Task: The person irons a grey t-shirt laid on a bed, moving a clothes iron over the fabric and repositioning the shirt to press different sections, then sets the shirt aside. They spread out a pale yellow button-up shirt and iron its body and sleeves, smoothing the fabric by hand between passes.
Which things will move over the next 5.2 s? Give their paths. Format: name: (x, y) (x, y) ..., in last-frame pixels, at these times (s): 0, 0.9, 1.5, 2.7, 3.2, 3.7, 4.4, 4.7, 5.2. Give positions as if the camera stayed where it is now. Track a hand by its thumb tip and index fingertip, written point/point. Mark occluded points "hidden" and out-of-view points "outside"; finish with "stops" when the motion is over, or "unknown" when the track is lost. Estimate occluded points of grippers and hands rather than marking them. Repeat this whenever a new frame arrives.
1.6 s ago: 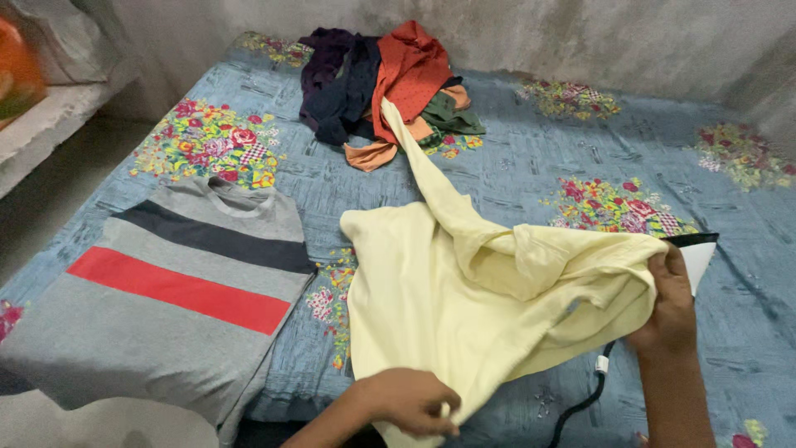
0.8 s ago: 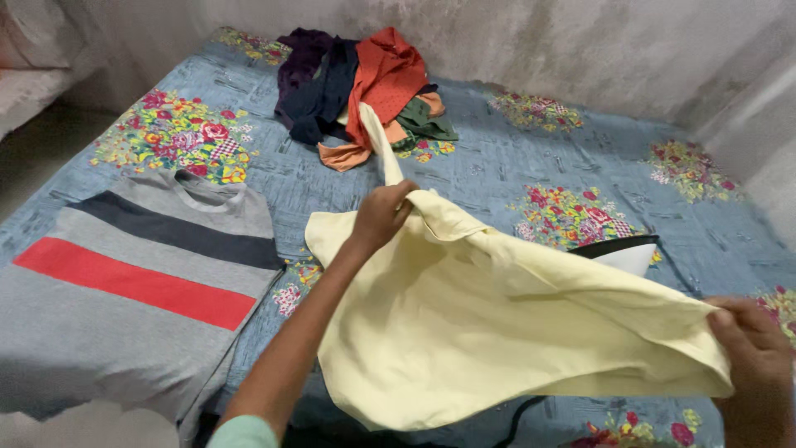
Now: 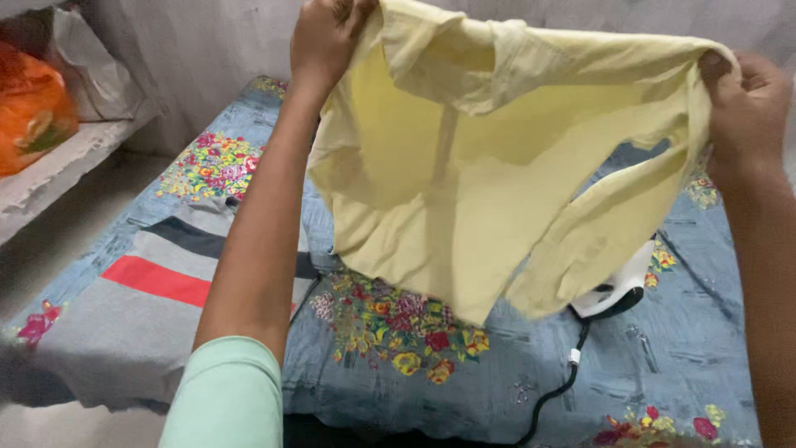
pale yellow button-up shirt: (479, 156) (434, 261) (434, 288) (428, 301) (430, 299) (414, 298) (422, 307) stops
white and black clothes iron: (618, 286) (618, 286) (618, 286) (618, 286) (618, 286) (618, 286) (717, 367) (515, 328) (539, 316)
left hand: outside/(362, 7) (348, 297)/(345, 291) (383, 360)/(372, 354) (243, 273)/(231, 259) (382, 371)/(380, 332) (466, 372)/(467, 337) (488, 385)/(485, 345) (460, 364)/(453, 326) (462, 350)/(454, 320)
right hand: (713, 56)/(697, 65) (588, 333)/(586, 325) (499, 381)/(495, 358) (453, 371)/(448, 343) (490, 374)/(486, 350) (637, 342)/(667, 335) (755, 430)/(766, 446) (534, 355)/(538, 323) (553, 326)/(557, 300)

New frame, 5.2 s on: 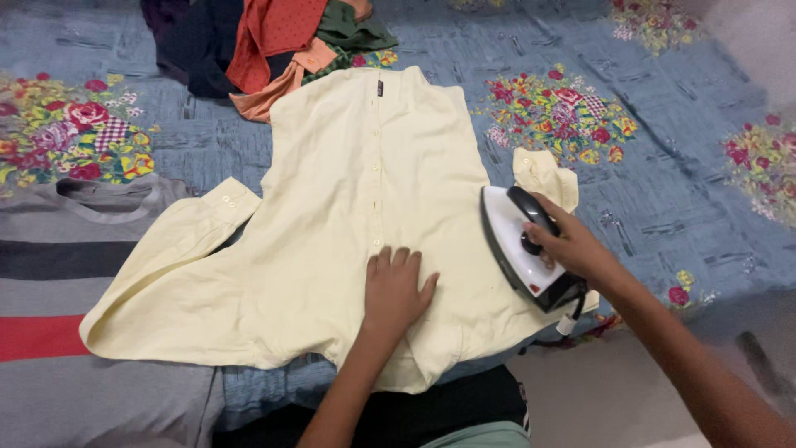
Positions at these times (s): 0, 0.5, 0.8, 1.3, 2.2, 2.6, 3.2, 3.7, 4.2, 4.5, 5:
white and black clothes iron: (529, 246) (521, 198) (479, 184) (468, 120) (496, 91) (494, 85) (501, 66) (447, 119) (454, 138) (436, 109) (459, 138)
left hand: (432, 278)/(417, 246) (414, 244)/(402, 210) (406, 185)/(404, 155) (391, 159)/(381, 137) (384, 107)/(375, 88) (376, 105)/(367, 85) (396, 109)/(392, 86) (393, 114)/(394, 94) (408, 137)/(400, 112) (406, 136)/(396, 112) (401, 137)/(394, 114)
right hand: (525, 229)/(524, 198) (519, 179)/(527, 152) (475, 167)/(478, 141) (467, 107)/(476, 89) (472, 133)/(467, 101) (473, 140)/(470, 102) (485, 124)/(492, 82) (454, 129)/(461, 110) (453, 132)/(458, 113) (434, 98)/(440, 82) (462, 139)/(468, 115)

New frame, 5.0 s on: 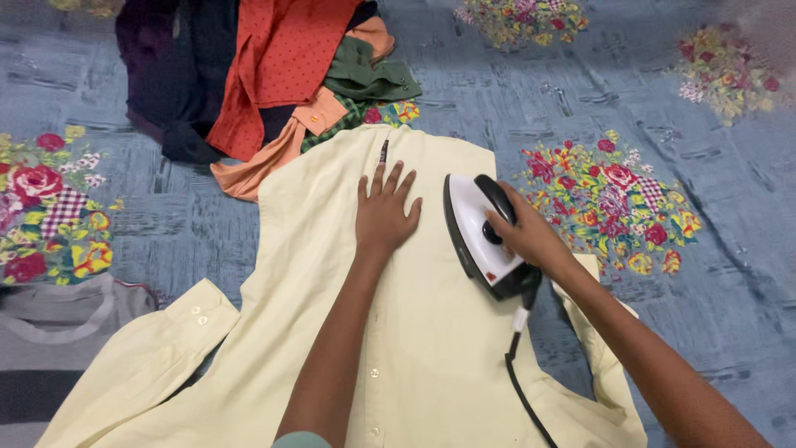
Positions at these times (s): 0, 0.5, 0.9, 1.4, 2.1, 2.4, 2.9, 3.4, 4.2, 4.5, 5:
white and black clothes iron: (488, 234) (490, 241) (472, 188) (480, 220) (477, 213) (491, 272) (483, 242) (472, 217) (486, 318) (476, 275) (493, 349)
left hand: (417, 201)/(411, 170) (418, 201)/(413, 171) (418, 203)/(412, 172) (418, 203)/(412, 174) (437, 232)/(435, 202) (438, 231)/(436, 199) (438, 230)/(435, 196) (437, 252)/(432, 219) (430, 270)/(418, 234) (432, 271)/(420, 234) (436, 332)/(425, 291)
right hand: (488, 217)/(498, 185) (486, 220)/(495, 187) (465, 163)/(477, 134) (478, 197)/(491, 162) (477, 191)/(486, 162) (489, 254)/(502, 218) (481, 221)/(494, 185) (468, 195)/(481, 163) (479, 299)/(490, 253) (470, 256)/(482, 219) (490, 339)/(498, 291)

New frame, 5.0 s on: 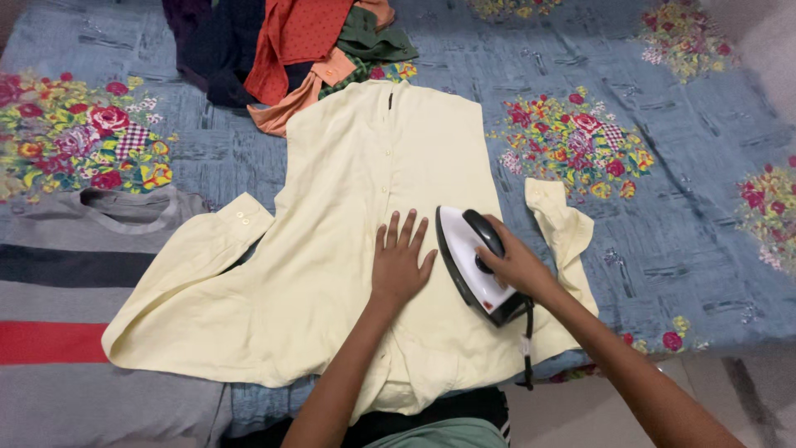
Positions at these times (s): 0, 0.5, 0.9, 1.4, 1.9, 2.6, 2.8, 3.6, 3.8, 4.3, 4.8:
white and black clothes iron: (480, 264) (481, 280) (494, 280) (484, 257) (480, 258) (506, 309) (533, 354) (538, 352) (508, 282) (569, 243) (650, 229)
left hand: (432, 253)/(423, 220) (419, 286)/(411, 252) (410, 280)/(389, 247) (412, 284)/(393, 247) (434, 361)/(417, 340) (445, 385)/(442, 351) (461, 373)/(457, 326) (473, 343)/(468, 299) (473, 339)/(468, 296) (478, 322)/(474, 288) (529, 314)/(531, 279)
right hand: (477, 253)/(484, 218) (478, 272)/(483, 234) (488, 267)/(498, 235) (481, 245)/(491, 214) (472, 248)/(477, 217) (495, 305)/(495, 264) (525, 344)/(531, 300) (540, 339)/(551, 300) (511, 270)/(516, 239) (597, 279)/(595, 263) (627, 269)/(642, 259)

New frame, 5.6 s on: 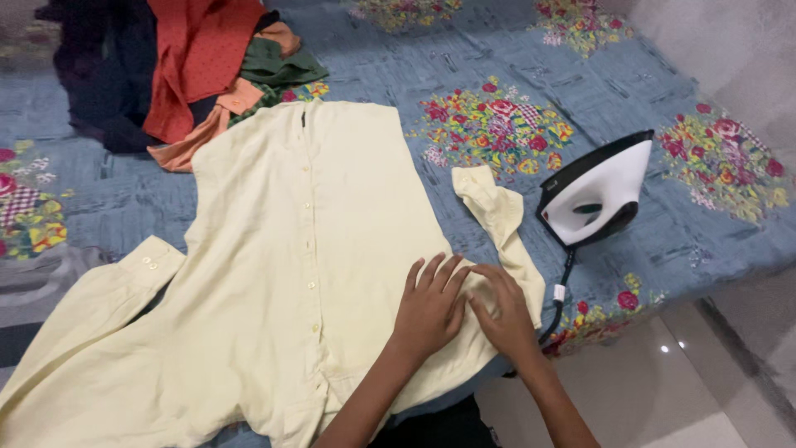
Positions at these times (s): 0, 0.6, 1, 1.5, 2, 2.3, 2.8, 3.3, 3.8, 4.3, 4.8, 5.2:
left hand: (459, 298)/(457, 263) (381, 346)/(372, 307) outside/(304, 390) (290, 442)/(295, 408) outside/(307, 431) outside/(311, 441) (226, 398)/(207, 367) (326, 388)/(316, 347) (426, 399)/(421, 349) (407, 364)/(393, 320) (351, 356)/(333, 318) (332, 358)/(309, 318)
right hand: (473, 297)/(476, 269) (408, 365)/(394, 321) (428, 403)/(380, 366) (418, 399)/(384, 382) (433, 398)/(402, 383) (429, 409)/(401, 393) (416, 342)/(401, 309) (495, 290)/(495, 265) (539, 286)/(551, 282) (429, 329)/(424, 296) (415, 330)/(410, 297) (322, 310)/(315, 274)

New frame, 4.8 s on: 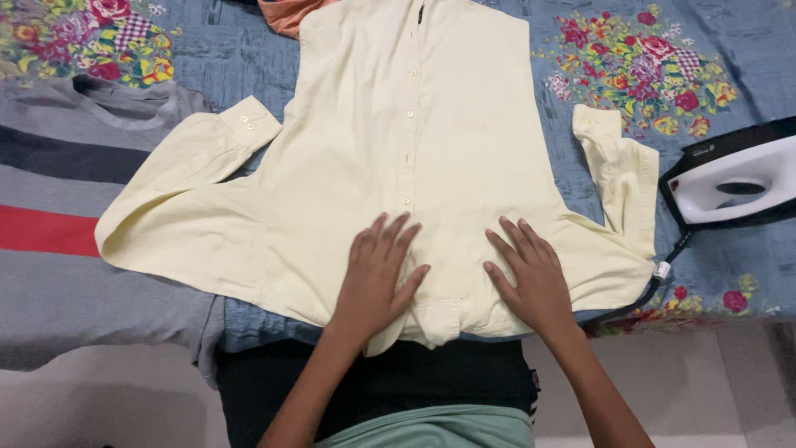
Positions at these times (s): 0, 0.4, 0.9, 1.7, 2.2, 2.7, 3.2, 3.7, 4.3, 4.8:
pale yellow button-up shirt: (407, 180) (407, 180) (407, 180) (407, 180) (407, 180) (407, 180) (410, 186) (410, 164) stops
left hand: (422, 269)/(412, 228) (401, 265)/(387, 221) (405, 264)/(388, 221) (405, 265)/(388, 223) (405, 264)/(388, 222) (384, 222)/(382, 214) (327, 41)/(305, 31) (316, 6)/outside (301, 14)/outside (307, 4)/(296, 3)
right hand: (487, 264)/(490, 231) (401, 217)/(403, 180) (389, 207)/(390, 176) (391, 206)/(400, 172) (392, 205)/(401, 172) (389, 142)/(396, 110) (375, 109)/(382, 81) (377, 112)/(383, 85) (380, 116)/(388, 89) (382, 119)/(389, 91)

